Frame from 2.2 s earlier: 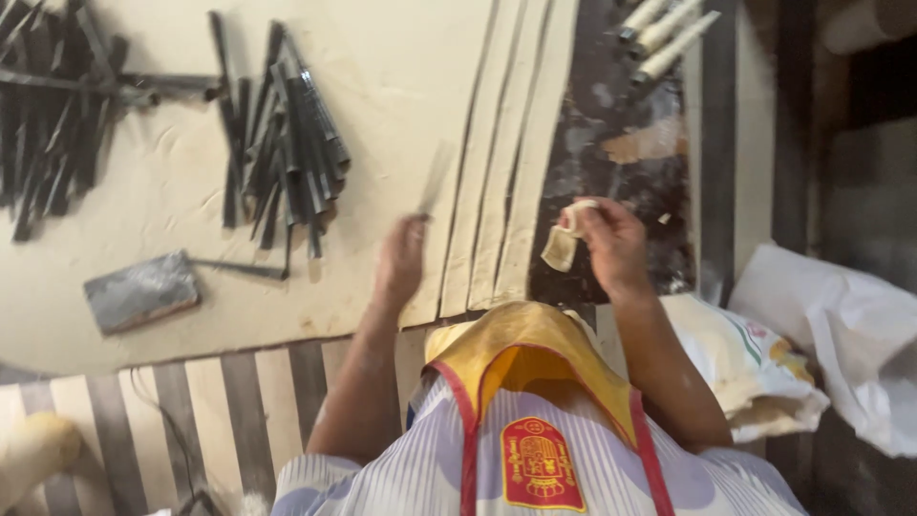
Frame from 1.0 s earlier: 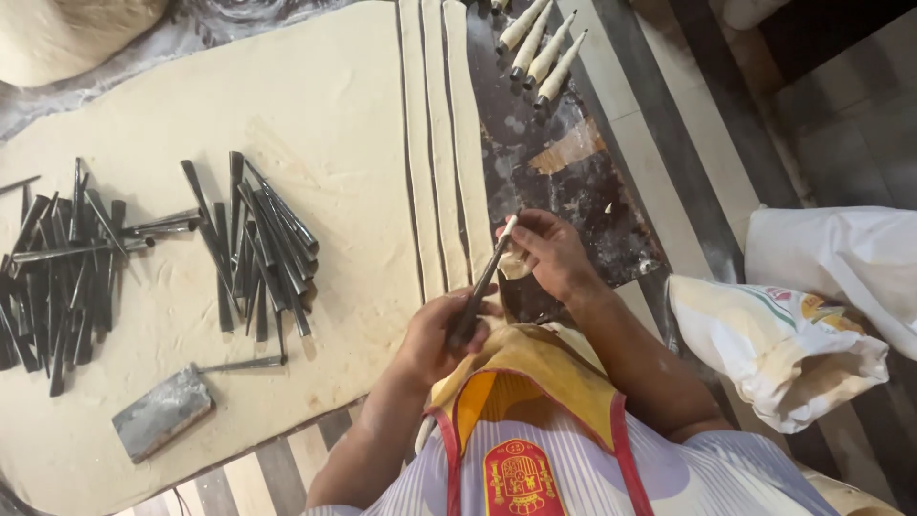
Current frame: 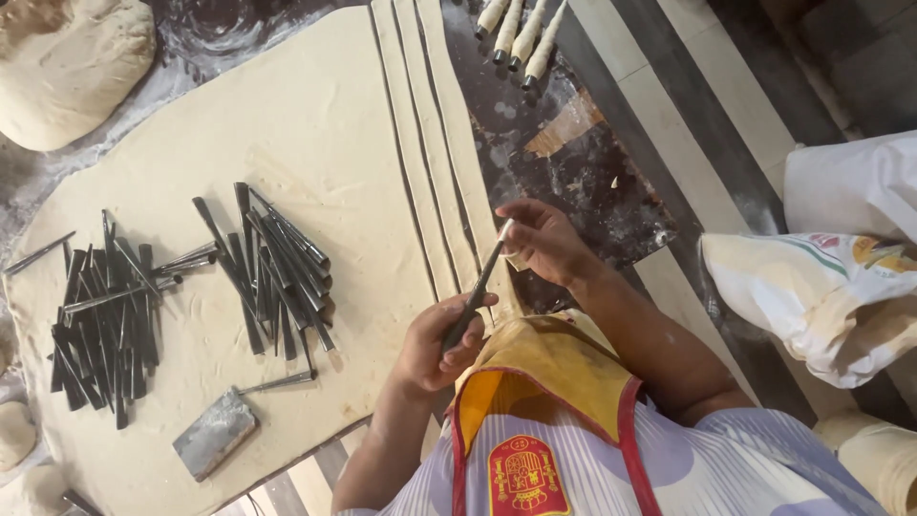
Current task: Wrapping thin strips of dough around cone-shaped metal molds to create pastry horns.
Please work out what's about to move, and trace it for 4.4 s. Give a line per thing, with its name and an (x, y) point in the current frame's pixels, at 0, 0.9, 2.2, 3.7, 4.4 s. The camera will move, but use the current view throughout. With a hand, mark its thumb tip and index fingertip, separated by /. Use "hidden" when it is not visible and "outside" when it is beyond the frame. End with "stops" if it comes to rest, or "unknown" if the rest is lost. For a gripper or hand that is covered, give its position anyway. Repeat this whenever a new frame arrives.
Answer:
metal cone mold: (479, 287) (485, 280) (500, 250) (492, 238) (507, 237)
dough strip: (509, 251) (504, 247) (516, 234) (509, 232) (517, 232)
left hand: (455, 304)/(490, 301) (470, 301)/(489, 287) (469, 279)/(470, 258) (441, 264)/(441, 252) (446, 260)/(452, 257)
right hand: (511, 226)/(502, 211) (503, 237)/(491, 209) (510, 240)/(496, 225) (500, 250)/(490, 226) (497, 249)/(489, 227)

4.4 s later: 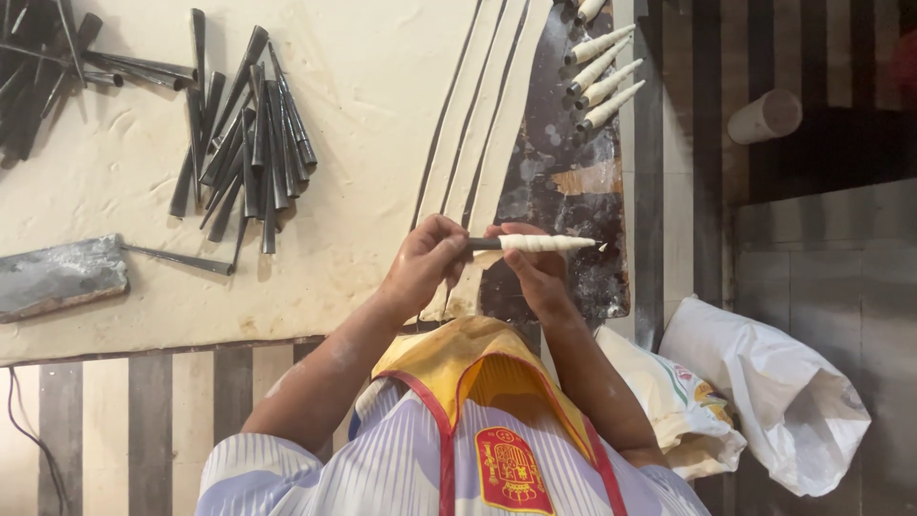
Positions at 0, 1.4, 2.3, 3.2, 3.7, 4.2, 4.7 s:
metal cone mold: (524, 244) (530, 232) (536, 216) (543, 219) (530, 218) (543, 217) (548, 228)
dough strip: (536, 244) (536, 229) (544, 211) (549, 216) (534, 216) (546, 216) (549, 228)
left hand: (459, 237)/(463, 238) (465, 244)/(470, 241) (460, 248)/(462, 247) (473, 262)/(464, 249) (461, 263)/(453, 252) (474, 270)/(469, 254) (472, 259)/(464, 251)
right hand: (510, 250)/(510, 228) (495, 248)/(493, 227) (495, 242)/(490, 231) (487, 249)/(481, 231) (484, 256)/(478, 245) (492, 262)/(484, 247) (487, 257)/(476, 247)

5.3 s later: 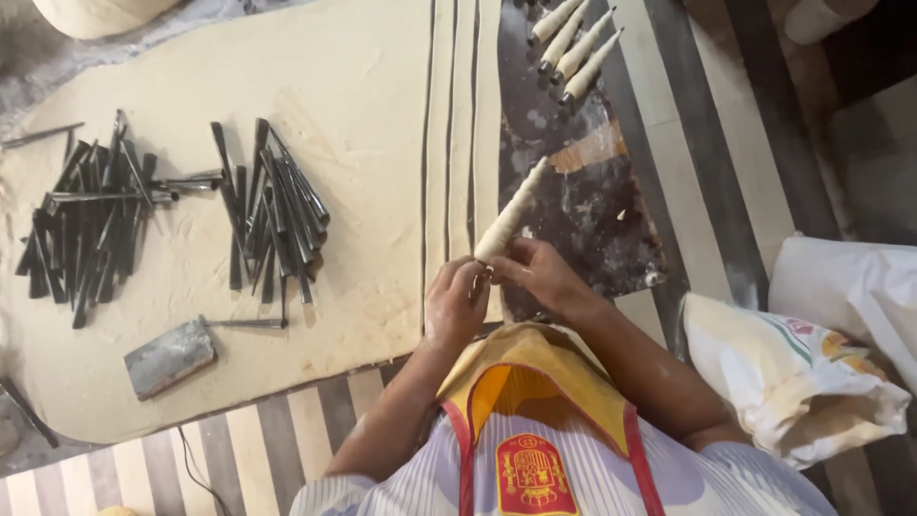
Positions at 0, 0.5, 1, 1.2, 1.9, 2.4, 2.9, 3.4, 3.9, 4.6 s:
metal cone mold: (510, 215) (497, 204) (495, 208) (515, 183) (613, 34) (575, 53) stops
dough strip: (510, 214) (497, 204) (495, 208) (515, 183) (612, 36) (575, 53) stops
metal cone mold: hidden hidden hidden hidden hidden hidden hidden hidden (401, 201) (466, 215)
dough strip: (487, 136) (487, 136) (487, 136) (487, 136) (487, 136) outside (425, 97) (454, 162) (438, 190) (440, 200)
left hand: (485, 270)/(480, 264) (475, 260)/(463, 259) (493, 233)/(482, 220) (513, 212)/(497, 203) (594, 81)/(584, 59) (474, 175)/(458, 159) (344, 222)/(331, 218) (330, 224)/(310, 216) (413, 230)/(409, 241) (460, 248)/(454, 231)
right hand: (495, 257)/(486, 251) (493, 250)/(479, 249) (487, 263)/(479, 256) (509, 234)/(495, 231) (609, 124)/(618, 101) outside (529, 67)/(527, 52) (546, 169)/(544, 151) (479, 193)/(475, 169) (462, 249)/(460, 241)

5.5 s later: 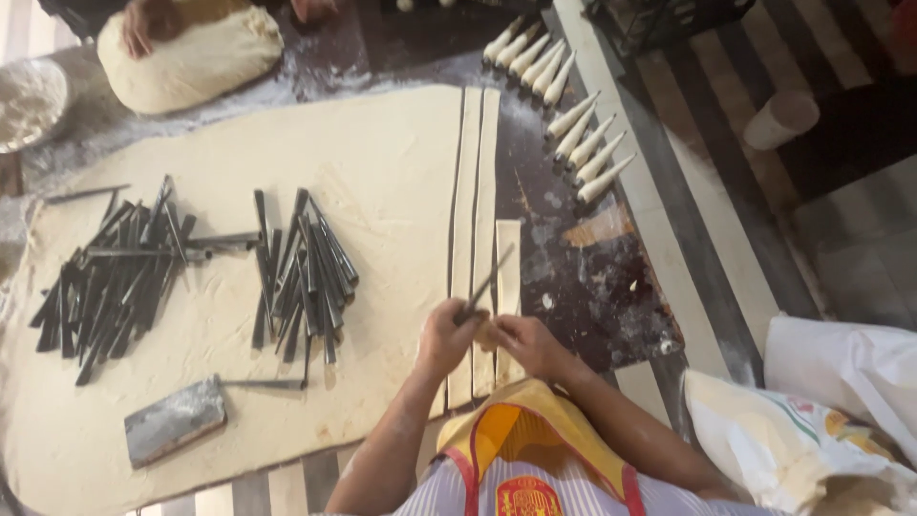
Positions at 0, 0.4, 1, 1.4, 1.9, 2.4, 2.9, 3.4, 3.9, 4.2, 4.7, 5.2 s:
metal cone mold: (484, 284) (485, 303) (482, 307) (497, 309) (495, 309) (500, 302) (502, 297) (500, 306) (499, 312) (507, 307) (515, 312) (519, 312)
dough strip: (507, 294) (507, 299) (510, 311) (510, 306) (510, 312) (508, 308) (508, 300) (505, 300) (512, 297) (518, 303) (523, 309) (528, 309)
left hand: (481, 318)/(476, 316) (464, 328)/(462, 316) (472, 323)/(470, 309) (485, 334)/(491, 322) (486, 331)/(483, 307) (485, 328)/(485, 306) (481, 328)/(478, 323) (474, 335)/(473, 333) (469, 329)/(481, 330) (453, 320)/(465, 322) stops
right hand: (489, 333)/(484, 338) (521, 288)/(513, 285) (515, 283)/(507, 277) (523, 272)/(512, 271) (518, 285)/(509, 280) (515, 289)/(505, 280) (510, 296)/(496, 288) (501, 305)/(488, 301) (506, 303)/(497, 296) (501, 314)/(495, 302) (503, 320)/(498, 303) (500, 326)/(496, 307)

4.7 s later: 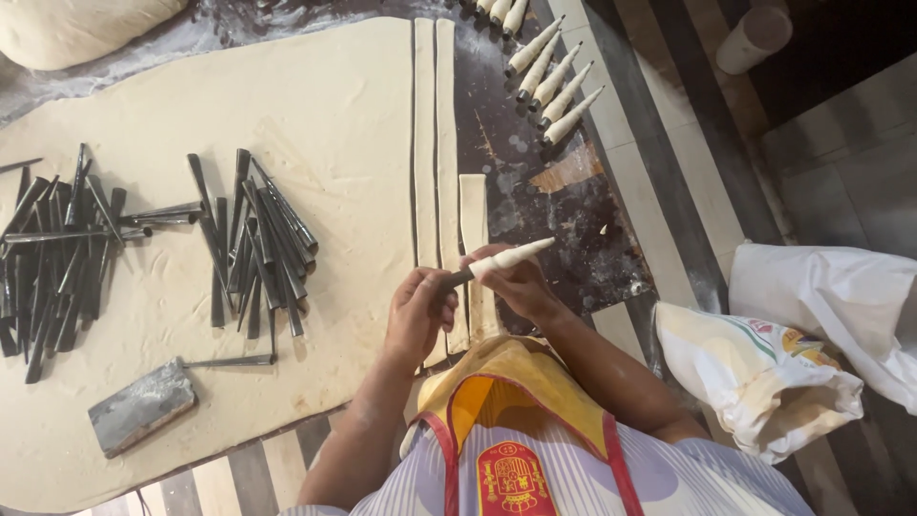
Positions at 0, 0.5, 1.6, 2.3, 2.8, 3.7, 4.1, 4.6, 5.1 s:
metal cone mold: (493, 264) (496, 264) (505, 259) (506, 265) (507, 266) (503, 261) (494, 249) (479, 304) (482, 263)
dough strip: (502, 259) (505, 260) (505, 261) (506, 265) (507, 266) (503, 261) (494, 249) (479, 304) (482, 263)
left hand: (433, 277)/(445, 278) (436, 277)/(448, 279) (445, 281)/(447, 279) (446, 280)/(453, 281) (451, 280)/(457, 276) (467, 287)/(461, 281) (460, 285)/(462, 283) (498, 317)/(478, 274) (480, 272)/(473, 270)
right hand: (481, 274)/(475, 256) (478, 280)/(473, 260) (471, 286)/(469, 264) (471, 293)/(467, 271) (474, 292)/(470, 270) (485, 287)/(481, 264) (484, 283)/(479, 265) (491, 327)/(482, 307) (513, 310)/(500, 294)

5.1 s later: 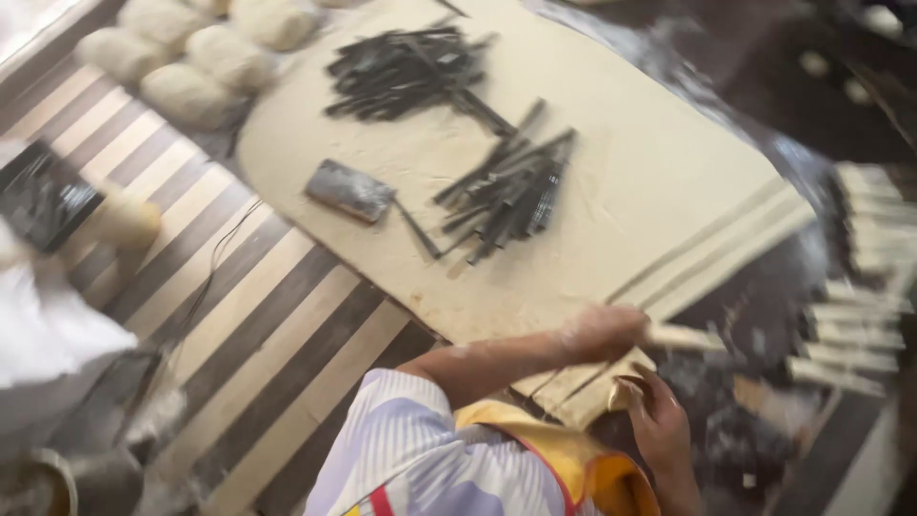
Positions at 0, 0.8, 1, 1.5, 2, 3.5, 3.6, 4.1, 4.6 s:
metal cone mold: (676, 337) (844, 398) (849, 363) (874, 364) stops
dough strip: (676, 337) (844, 398) (849, 363) (874, 364) stops
metal cone mold: hidden hidden hidden hidden (508, 183) (682, 347) (677, 336) (664, 333) (620, 344)
short dough strip: (595, 401) (651, 330) (651, 330) (651, 330) (621, 342) (717, 373) (717, 379) (725, 374) (685, 371)
left hand: (637, 337)/(632, 330) (736, 399)/(756, 375) (746, 360)/(762, 343) (646, 288)/(654, 272) (503, 207)/(503, 191) (656, 340)/(675, 324) (654, 333)/(670, 319) (648, 334)/(660, 323) (627, 341)/(640, 352)
right hand: (630, 389)/(631, 368) (702, 402)/(699, 394) (721, 422)/(737, 414) (642, 363)/(643, 353) (624, 336)/(630, 333) (698, 357)/(705, 341) (700, 363)/(704, 347) (697, 344)/(694, 334) (678, 332)/(668, 328)

